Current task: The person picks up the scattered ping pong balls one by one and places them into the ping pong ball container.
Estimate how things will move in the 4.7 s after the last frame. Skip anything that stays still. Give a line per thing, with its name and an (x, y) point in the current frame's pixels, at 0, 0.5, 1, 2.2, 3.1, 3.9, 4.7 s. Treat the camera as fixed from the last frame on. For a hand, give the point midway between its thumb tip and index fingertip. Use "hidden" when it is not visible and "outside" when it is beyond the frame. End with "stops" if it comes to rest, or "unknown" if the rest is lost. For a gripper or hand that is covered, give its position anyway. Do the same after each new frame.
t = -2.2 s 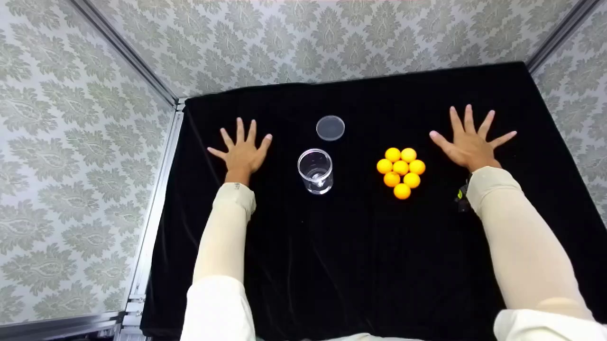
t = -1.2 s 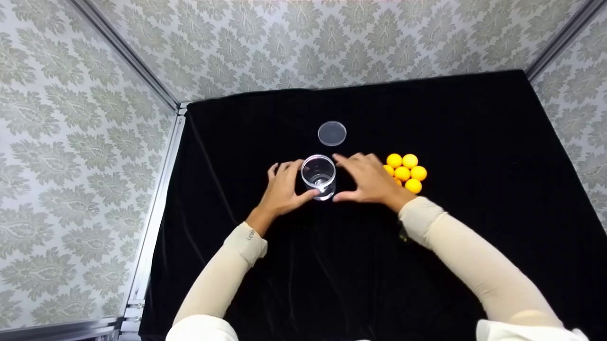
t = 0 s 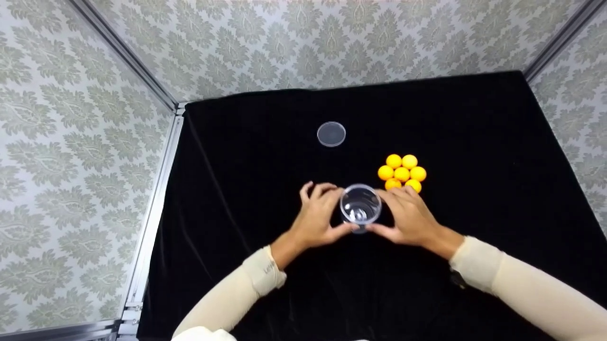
clear plastic container: (360, 207) (370, 232) stops
orange ping pong ball: (403, 198) (403, 198) (403, 198) (402, 196) (391, 213) (374, 234) (371, 245)
left hand: (347, 207) (357, 231) stops
right hand: (363, 208) (374, 232) (389, 215) (397, 194) (387, 211) (372, 232) (385, 210)

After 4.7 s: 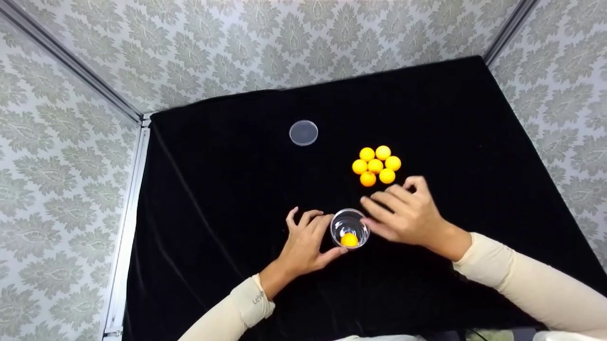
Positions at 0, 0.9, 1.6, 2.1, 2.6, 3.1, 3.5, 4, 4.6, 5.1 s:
orange ping pong ball: (387, 175) (387, 175) (387, 176) (388, 176) (379, 187) (360, 212) (349, 230) (348, 231) (340, 228) (340, 228)
right hand: (358, 206) (393, 161) (383, 174) (385, 175) (376, 186) (358, 210) (347, 228) (345, 230) (346, 228) (348, 219)

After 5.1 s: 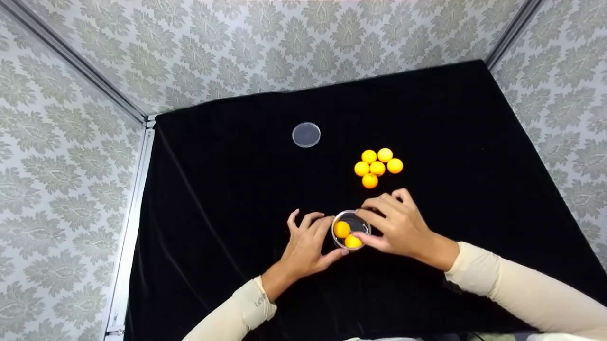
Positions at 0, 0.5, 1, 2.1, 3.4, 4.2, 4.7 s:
orange ping pong ball: (395, 166) (395, 166) (395, 166) (395, 166) (383, 180) (355, 221) (355, 222)
right hand: (350, 220) (378, 169) (396, 149) (389, 164) (379, 180) (352, 219) (351, 221)

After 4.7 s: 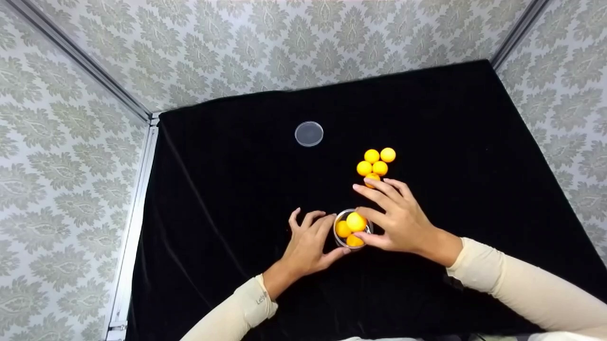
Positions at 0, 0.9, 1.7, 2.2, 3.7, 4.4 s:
orange ping pong ball: (357, 222) (359, 238) stops
right hand: (352, 220) (360, 203) (375, 177) (383, 165) (385, 154) (378, 160)

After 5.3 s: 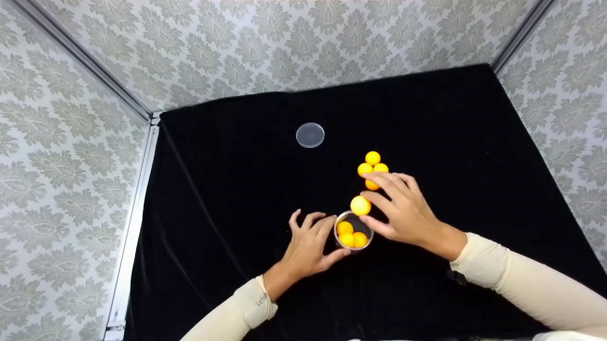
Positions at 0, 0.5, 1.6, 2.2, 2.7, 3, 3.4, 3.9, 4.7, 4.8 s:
orange ping pong ball: (360, 206) (357, 222) stops
right hand: (358, 204) (354, 220) (354, 219) (364, 190) (368, 178) stops

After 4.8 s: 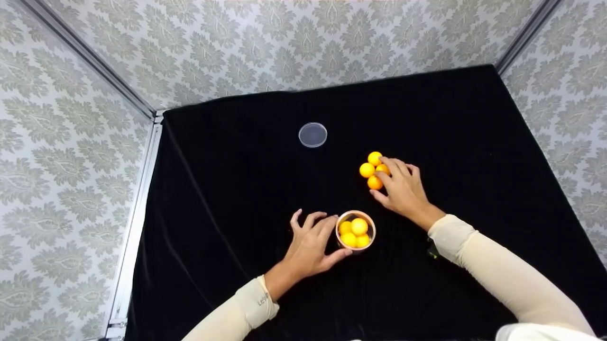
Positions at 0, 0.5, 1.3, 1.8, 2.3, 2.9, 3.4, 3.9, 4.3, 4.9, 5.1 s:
orange ping pong ball: (375, 183) (375, 183) (366, 193) (357, 211) (352, 219) (346, 226) stops
right hand: (369, 181) (369, 182) (359, 190) (352, 209) (347, 218) (346, 218) (348, 213) (354, 197) (362, 181) (375, 169) (377, 167)

